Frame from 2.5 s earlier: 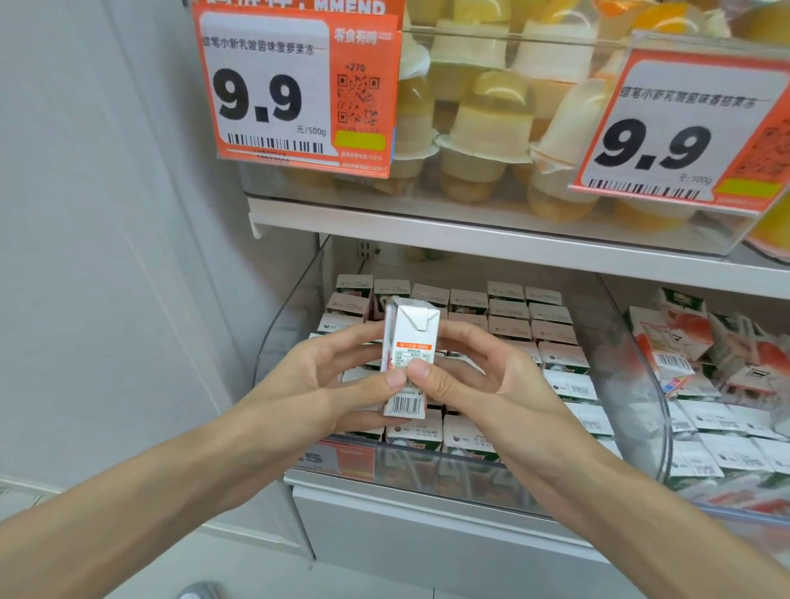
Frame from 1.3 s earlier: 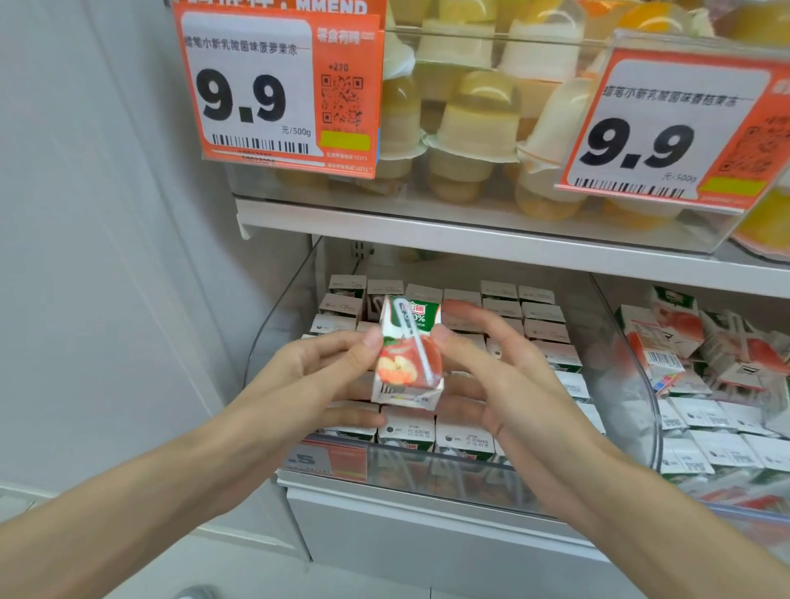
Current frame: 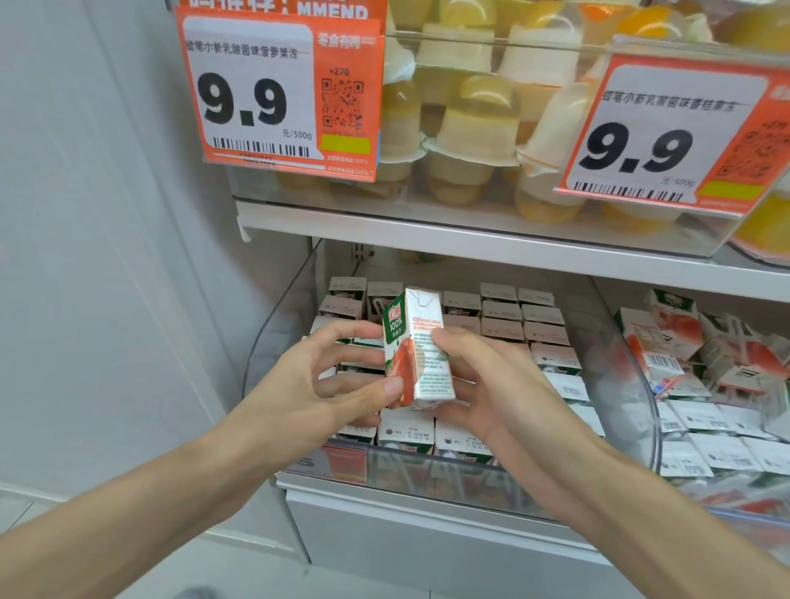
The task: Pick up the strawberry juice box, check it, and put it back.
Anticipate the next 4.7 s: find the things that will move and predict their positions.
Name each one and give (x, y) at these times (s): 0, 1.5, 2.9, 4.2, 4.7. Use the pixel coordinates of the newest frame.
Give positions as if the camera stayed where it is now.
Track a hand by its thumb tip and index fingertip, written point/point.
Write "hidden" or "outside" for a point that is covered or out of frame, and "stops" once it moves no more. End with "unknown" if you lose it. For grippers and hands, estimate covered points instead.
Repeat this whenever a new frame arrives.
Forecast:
red and green juice box: (417, 348) (400, 346) (375, 332) (391, 288) (375, 304)
left hand: (397, 390)/(388, 331) (392, 404)/(405, 306) (389, 376)/(387, 305) (369, 412)/(363, 359) (371, 462)/(368, 433)
right hand: (431, 335)/(402, 345) (408, 384)/(415, 318) (392, 381)/(390, 301) (398, 291)/(408, 261) (387, 312)/(376, 289)

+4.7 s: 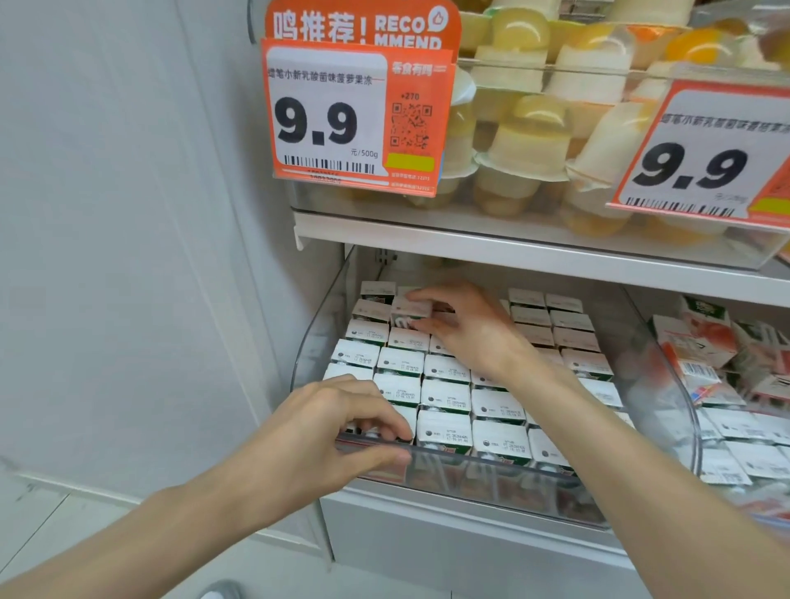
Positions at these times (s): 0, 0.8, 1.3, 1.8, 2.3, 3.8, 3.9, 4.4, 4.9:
red and green juice box: hidden (454, 315) (464, 326) (454, 364) (481, 368) (461, 373) stops
left hand: (415, 462)/(411, 434) (429, 422)/(429, 405) (440, 375)/(426, 302) (448, 362)/(449, 334) (459, 345)/(483, 349) (444, 374)/(460, 346) (436, 367)/(449, 338) (437, 369)/(451, 349) (437, 380)/(442, 341)
right hand: (420, 317)/(408, 294) (459, 321)/(464, 307) (483, 330)/(479, 295) (471, 358)/(477, 312) (506, 358)/(513, 361) (473, 392)/(467, 354) (473, 388)/(466, 362) (472, 383)/(470, 357) (473, 382)/(477, 374)

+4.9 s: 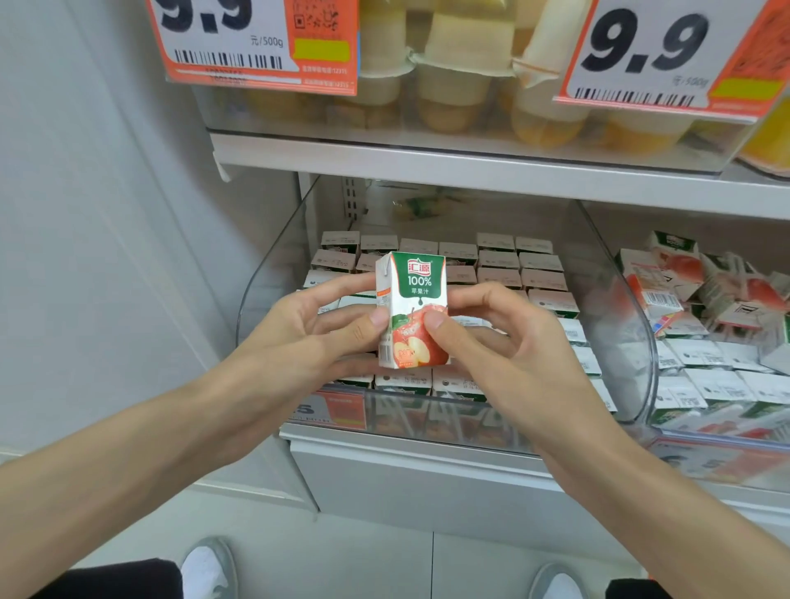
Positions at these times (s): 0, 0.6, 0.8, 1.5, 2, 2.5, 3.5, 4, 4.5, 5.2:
red and green juice box: (412, 310) (407, 323) (397, 317) (416, 303) (409, 314) (418, 317) (407, 315) (410, 316) (439, 319) (431, 296)
left hand: (387, 318)/(397, 280) (405, 326)/(422, 297) (395, 318)/(406, 297) (381, 308)/(397, 288) (388, 328)/(402, 294) (392, 311)/(405, 277) (398, 332)/(408, 293) (398, 352)/(396, 304) (396, 313)/(421, 262) (430, 357)/(413, 290)
right hand: (425, 318)/(432, 311) (414, 347)/(419, 312) (397, 353)/(404, 308) (442, 319)/(437, 291) (413, 338)/(412, 294) (424, 329)/(419, 290) (421, 330)/(415, 290) (417, 346)/(419, 297) (453, 283)/(438, 293) (411, 328)/(424, 274)

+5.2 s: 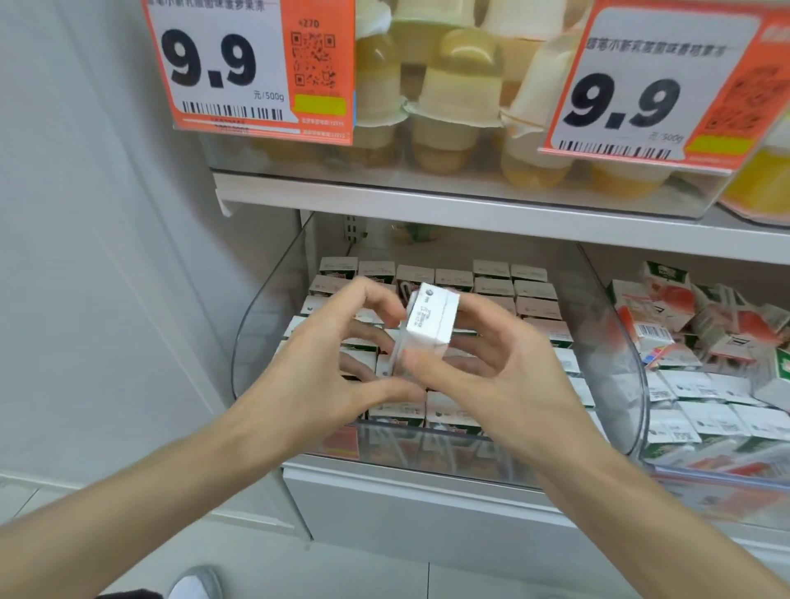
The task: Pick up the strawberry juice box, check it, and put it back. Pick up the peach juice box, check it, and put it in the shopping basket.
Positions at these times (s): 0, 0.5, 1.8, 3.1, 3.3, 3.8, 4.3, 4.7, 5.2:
red and green juice box: (425, 329) (424, 319) (413, 294) hidden hidden hidden hidden hidden (411, 291)
peach juice box: (455, 302) (455, 302) (455, 302) (454, 285) (444, 302) (413, 342) (413, 334) stops
left hand: (423, 389)/(407, 322) (420, 319)/(431, 253) (413, 300)/(419, 279) (444, 272)/(451, 243) (438, 274)/(445, 250) (385, 345)/(397, 333) (391, 334)/(407, 316) (410, 360)/(406, 320) (395, 370)/(395, 324)
right hand: (404, 360)/(418, 306) (449, 348)/(441, 301) (480, 323)/(477, 286) (470, 305)/(486, 258) (454, 309)/(452, 289) (428, 358)/(425, 347) (423, 353)/(429, 310) (418, 345)/(419, 309) (418, 366)/(424, 311)

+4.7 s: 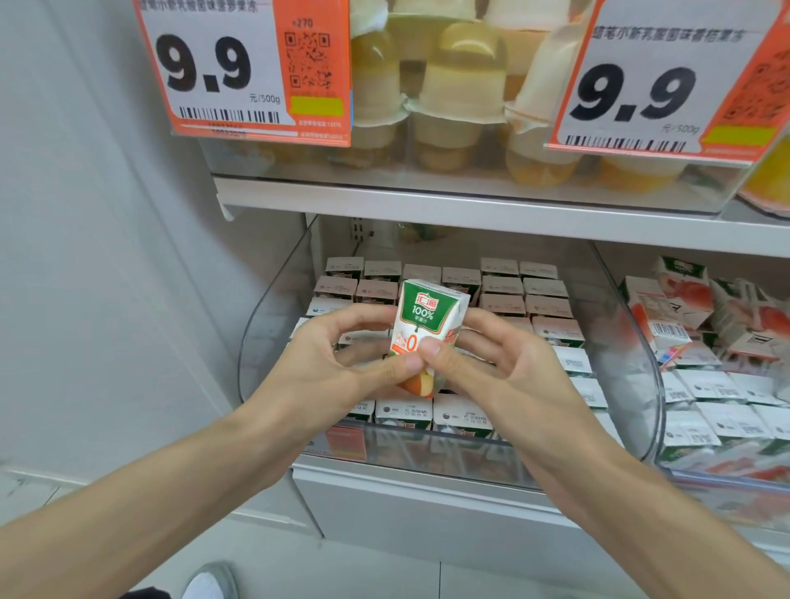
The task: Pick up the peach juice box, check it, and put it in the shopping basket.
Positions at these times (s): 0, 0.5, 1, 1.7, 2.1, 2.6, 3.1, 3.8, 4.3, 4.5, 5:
peach juice box: (425, 335) (421, 336) (427, 330) (412, 335) (442, 320) (505, 339) outside outside outside outside hidden
left hand: (416, 363)/(412, 321) (401, 373)/(399, 326) (427, 371)/(410, 321) (410, 385)/(399, 323) (428, 375)/(430, 300) (469, 395)/(485, 321) (709, 420)/(694, 358) (672, 416)/(670, 364) (661, 430)/(669, 360) (589, 412)/(599, 360) (398, 343)/(419, 320)
right hand: (423, 347)/(424, 311) (424, 369)/(429, 312) (427, 339)/(431, 296) (427, 386)/(422, 308) (469, 301)/(441, 299) (521, 340)/(516, 292) outside outside outside (787, 508)/(778, 507) (519, 327)/(497, 298)

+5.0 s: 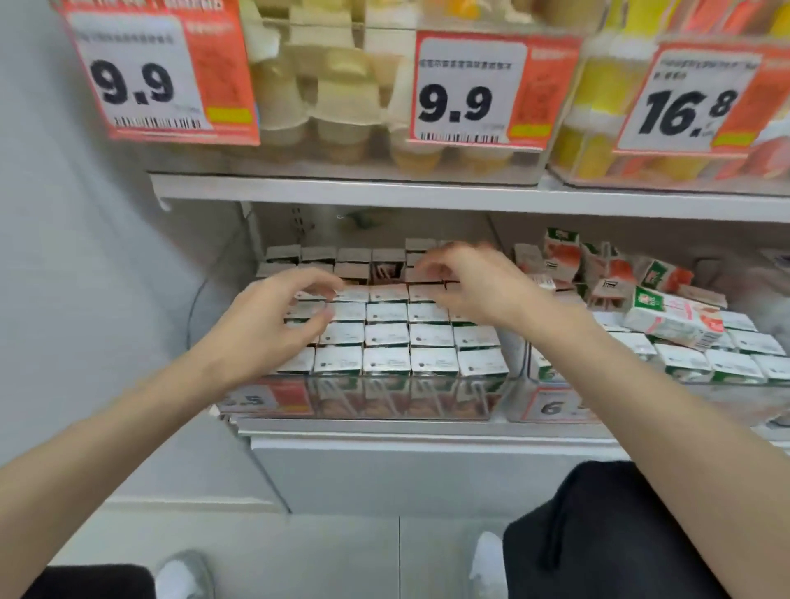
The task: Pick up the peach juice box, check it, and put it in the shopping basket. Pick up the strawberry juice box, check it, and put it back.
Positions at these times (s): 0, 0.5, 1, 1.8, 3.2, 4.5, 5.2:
red and green juice box: (423, 275) (420, 275) (420, 269) (346, 296) (322, 289) (334, 287) (335, 290)
left hand: (329, 310)/(345, 288) (315, 300)/(329, 277) (316, 303)/(332, 284) (325, 297)/(342, 279) (311, 290)/(326, 263) (315, 294)/(323, 257) (320, 313)/(325, 266)
right hand: (431, 290)/(414, 269) (423, 278)/(421, 262) (418, 274)/(420, 259) (364, 294)/(373, 268) (324, 315)/(335, 272) (330, 322)/(347, 271) (340, 321)/(335, 278)

